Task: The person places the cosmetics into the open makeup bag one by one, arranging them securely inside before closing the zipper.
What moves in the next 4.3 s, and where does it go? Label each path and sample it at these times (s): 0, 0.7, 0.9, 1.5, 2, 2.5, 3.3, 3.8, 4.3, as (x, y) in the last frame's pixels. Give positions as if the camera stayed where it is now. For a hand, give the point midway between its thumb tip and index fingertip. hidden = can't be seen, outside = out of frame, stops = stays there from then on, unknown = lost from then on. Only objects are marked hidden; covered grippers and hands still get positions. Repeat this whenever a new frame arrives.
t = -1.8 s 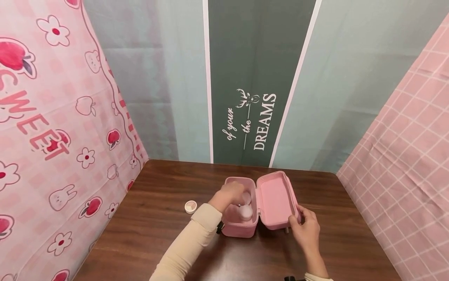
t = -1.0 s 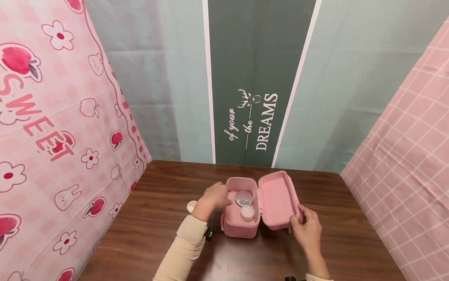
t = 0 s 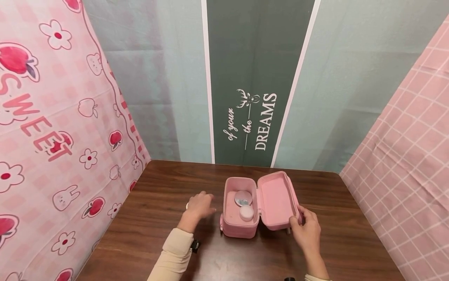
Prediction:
left hand: (218, 207) (210, 211) (207, 211) (203, 211) (198, 208) (196, 209) (197, 210) (199, 211) (201, 213)

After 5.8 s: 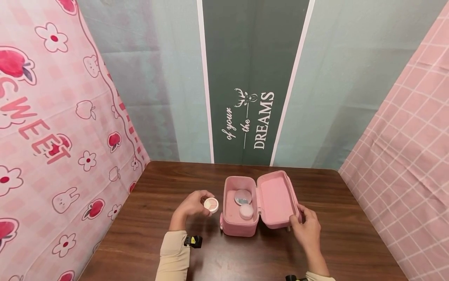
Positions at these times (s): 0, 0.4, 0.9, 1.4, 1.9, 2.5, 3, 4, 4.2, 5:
small round white concealer pot: (211, 205) (217, 203) (226, 202) (232, 201) (238, 202) (241, 203) (243, 207) (249, 216) (248, 218) (246, 220)
left hand: (215, 210) (222, 207) (228, 207) (235, 206) (240, 208) (242, 208) (245, 212) (250, 221) stops

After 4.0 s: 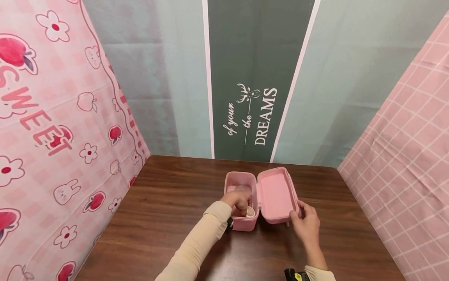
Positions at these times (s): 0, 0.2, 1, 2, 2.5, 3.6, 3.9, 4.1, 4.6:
left hand: (250, 216) (250, 215) (248, 215) (245, 194) (232, 183) (224, 191) (222, 197) (222, 200) (221, 195)
right hand: (303, 209) (303, 209) (303, 209) (301, 210) (298, 220) (298, 199) (295, 189) (292, 187) (282, 205)

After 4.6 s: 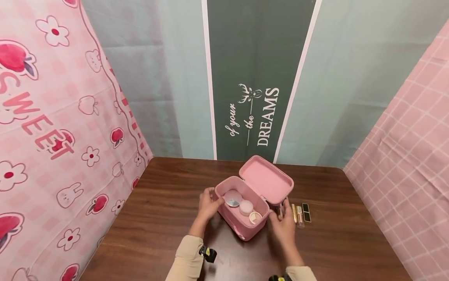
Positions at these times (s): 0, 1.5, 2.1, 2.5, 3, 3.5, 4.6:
pink makeup bag with hinged lid: (251, 199) (243, 194) (239, 192) (240, 193) (240, 193) (239, 193) (233, 196)
small round white concealer pot: (255, 218) (256, 206) (254, 200) (255, 201) (255, 202) (254, 199) (246, 193)
left hand: (223, 197) (219, 200) (225, 212) (222, 210) (220, 203) (218, 204) (229, 219)
right hand: (285, 207) (271, 209) (276, 200) (276, 202) (271, 213) (271, 211) (271, 195)

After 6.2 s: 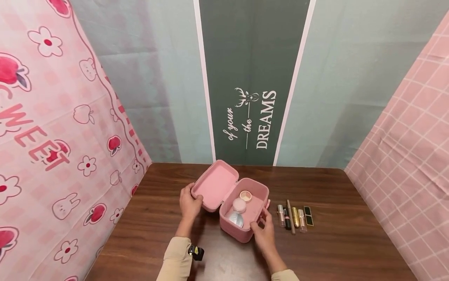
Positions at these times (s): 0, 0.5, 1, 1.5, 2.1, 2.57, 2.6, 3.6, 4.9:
left hand: (200, 192) (199, 205) (200, 216) (201, 213) stops
right hand: (263, 217) (266, 211) (269, 209) (268, 211) (270, 225) (274, 227) (275, 227) (290, 221) (280, 216)

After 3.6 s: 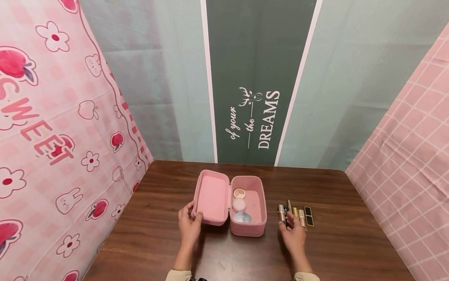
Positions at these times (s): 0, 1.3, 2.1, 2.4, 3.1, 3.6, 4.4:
pink lip gloss tube with silver cap: (282, 213) (277, 211) (276, 209) (277, 210) (274, 210) (271, 200) (262, 193)
right hand: (291, 220) (280, 216) (283, 218) (283, 219) (284, 220) (282, 210) (270, 199)

